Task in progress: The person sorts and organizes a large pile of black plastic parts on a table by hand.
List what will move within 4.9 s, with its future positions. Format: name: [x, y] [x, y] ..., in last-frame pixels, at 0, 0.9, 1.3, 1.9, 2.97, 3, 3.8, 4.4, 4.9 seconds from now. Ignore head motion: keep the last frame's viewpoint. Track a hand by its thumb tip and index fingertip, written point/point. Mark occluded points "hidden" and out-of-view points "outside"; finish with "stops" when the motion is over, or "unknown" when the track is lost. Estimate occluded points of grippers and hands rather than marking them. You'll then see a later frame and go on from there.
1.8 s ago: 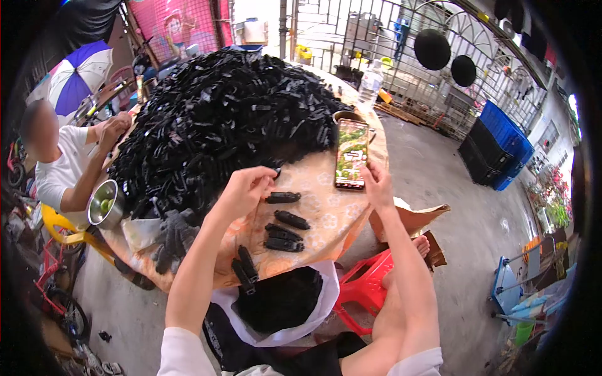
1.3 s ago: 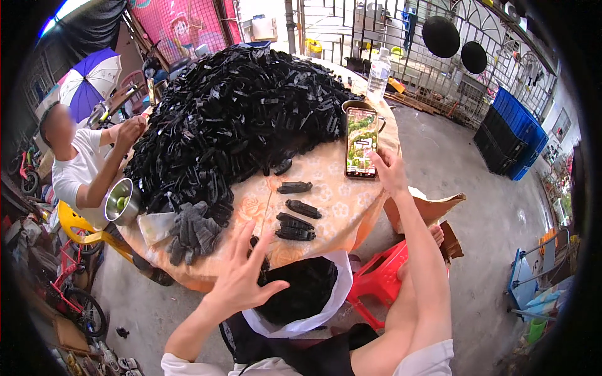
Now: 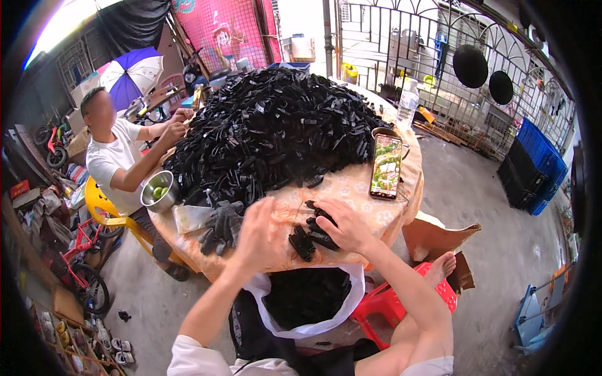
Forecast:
black plastic part: [319, 211] [303, 221] [299, 230] [296, 244] hidden hidden hidden hidden hidden
left hand: [281, 226]/[271, 201] [267, 203]/[260, 194] [261, 198]/[256, 196] [286, 200]/[283, 195] [323, 231]/[324, 224] [323, 232]/[324, 225] [296, 193]/[295, 191] [282, 200]/[284, 194] [284, 204]/[287, 190]
right hand: [317, 221]/[318, 203] [291, 251]/[297, 226] [287, 261]/[294, 236] [295, 279]/[295, 253] [297, 267]/[302, 260] [301, 262]/[305, 255] [338, 220]/[339, 213] [340, 215]/[342, 212] [339, 214]/[342, 211]

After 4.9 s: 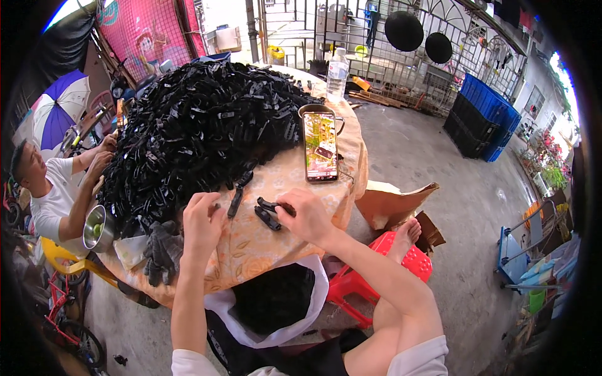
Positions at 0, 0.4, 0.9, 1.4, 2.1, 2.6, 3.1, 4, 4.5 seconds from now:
left hand: [218, 211]/[218, 196] [252, 188]/[257, 184] [263, 179]/[261, 165] [269, 200]/[272, 189] [267, 209]/[266, 204] [263, 210]/[262, 205] [265, 210]/[264, 207] [210, 176]/[212, 171] [196, 230]/[198, 219]
right hand: [279, 210]/[282, 205] [283, 201]/[284, 192] [281, 203]/[280, 192] [282, 205]/[283, 191] [282, 211]/[281, 206] [276, 213]/[273, 207] [280, 217]/[270, 206] [286, 210]/[284, 201] [287, 208]/[283, 200]

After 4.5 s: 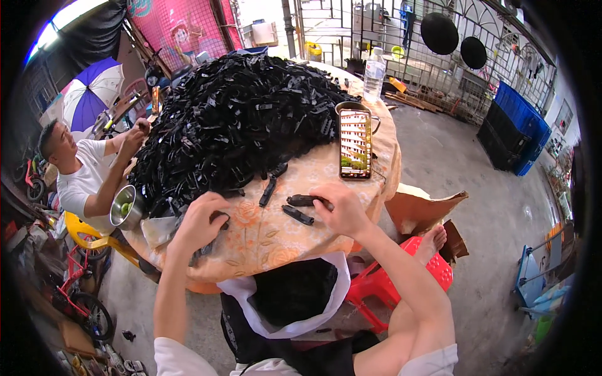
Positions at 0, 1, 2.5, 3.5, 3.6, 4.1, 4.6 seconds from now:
left hand: [224, 216]/[228, 205] [282, 193]/[284, 185] [291, 220]/[295, 209] [287, 219]/[288, 213] [287, 219]/[285, 215] [284, 221]/[285, 214] [284, 220]/[289, 207]
right hand: [318, 203]/[314, 194] [314, 206]/[311, 193] [302, 228]/[305, 212] [302, 222]/[301, 215] stops

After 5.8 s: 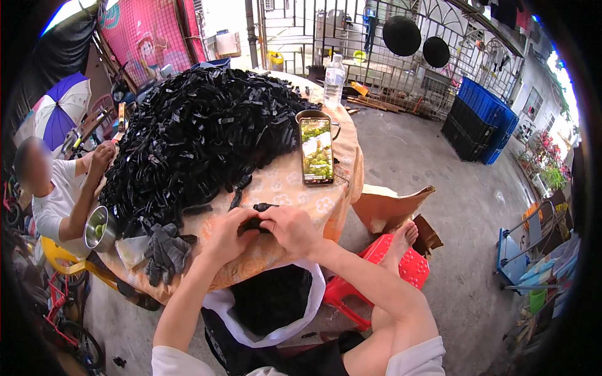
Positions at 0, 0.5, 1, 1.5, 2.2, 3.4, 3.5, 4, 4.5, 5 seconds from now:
left hand: [255, 232]/[257, 216] [254, 230]/[259, 218] [251, 231]/[257, 218] [233, 214]/[235, 199] [238, 215]/[245, 205] [235, 211]/[236, 193] [236, 209]/[237, 194] [237, 213]/[231, 204] [233, 210]/[234, 198] [230, 210]/[234, 199]
right hand: [264, 224]/[264, 217] [266, 232]/[265, 226] [266, 233]/[261, 228] [272, 233]/[267, 224] [266, 198]/[258, 189] [244, 199]/[240, 197] [243, 200]/[241, 198] [243, 202]/[239, 197] [241, 208]/[235, 198] [242, 209]/[238, 201]

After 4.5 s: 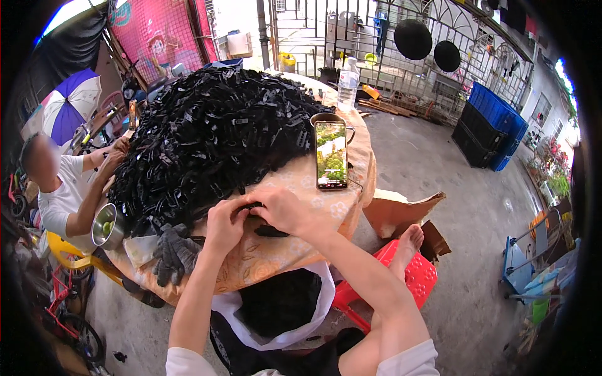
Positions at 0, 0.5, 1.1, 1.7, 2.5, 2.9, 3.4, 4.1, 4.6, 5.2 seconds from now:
black plastic part: [272, 231] [272, 231] [272, 231] [272, 231] [272, 231] [272, 231] [277, 232] [271, 262] [288, 257] [288, 257]
black plastic part: [249, 207] [253, 207] [254, 208] [257, 207] [255, 212] [260, 215] [268, 226] hidden hidden hidden
black plastic part: hidden hidden hidden hidden hidden hidden hidden [203, 235] [230, 195] [214, 194]
left hand: [245, 211]/[247, 200] [242, 211]/[247, 200] [246, 213]/[251, 202] [249, 208]/[252, 198] [246, 214]/[250, 207] [255, 219]/[252, 210] [257, 223]/[258, 221] [205, 236]/[206, 227] [239, 197]/[239, 187] [228, 192]/[223, 185]
right hand: [253, 210]/[247, 200] [254, 211]/[250, 203] [254, 213]/[253, 206] [261, 210]/[258, 201] [258, 216]/[257, 209] [269, 210]/[271, 207] [269, 243]/[266, 215] [266, 272]/[260, 249] [313, 207]/[313, 198] [264, 202]/[258, 190]

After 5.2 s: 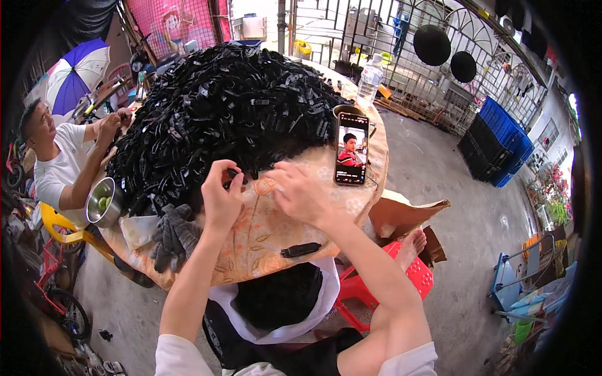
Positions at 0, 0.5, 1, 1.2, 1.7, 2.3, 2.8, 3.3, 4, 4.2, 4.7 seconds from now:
black plastic part: [229, 176] [232, 173] [245, 189] [246, 186] [246, 185] [276, 199] [278, 205] [278, 205] hidden hidden hidden
black plastic part: hidden hidden hidden hidden [268, 175] [285, 166] [285, 169] [296, 192] [283, 192] [283, 195] [291, 194]
black plastic part: hidden hidden hidden hidden [287, 172] [304, 168] [301, 173] [305, 173] [308, 193] [309, 196] [298, 196]
left hand: [240, 174]/[235, 166] [234, 170]/[231, 166] [239, 189]/[243, 183] [235, 189]/[239, 181] [252, 185]/[250, 169] [267, 199]/[267, 192] [270, 177]/[285, 160] [280, 196]/[289, 187] [287, 201]/[294, 184] stops
right hand: [277, 189]/[271, 175] [262, 188]/[261, 181] [266, 173]/[266, 161] [267, 170]/[268, 163] [271, 167]/[267, 170] [296, 165]/[293, 156] [287, 165]/[286, 168] [307, 173]/[302, 165] [299, 198]/[295, 188] [300, 201]/[297, 191] [306, 195]/[302, 190]

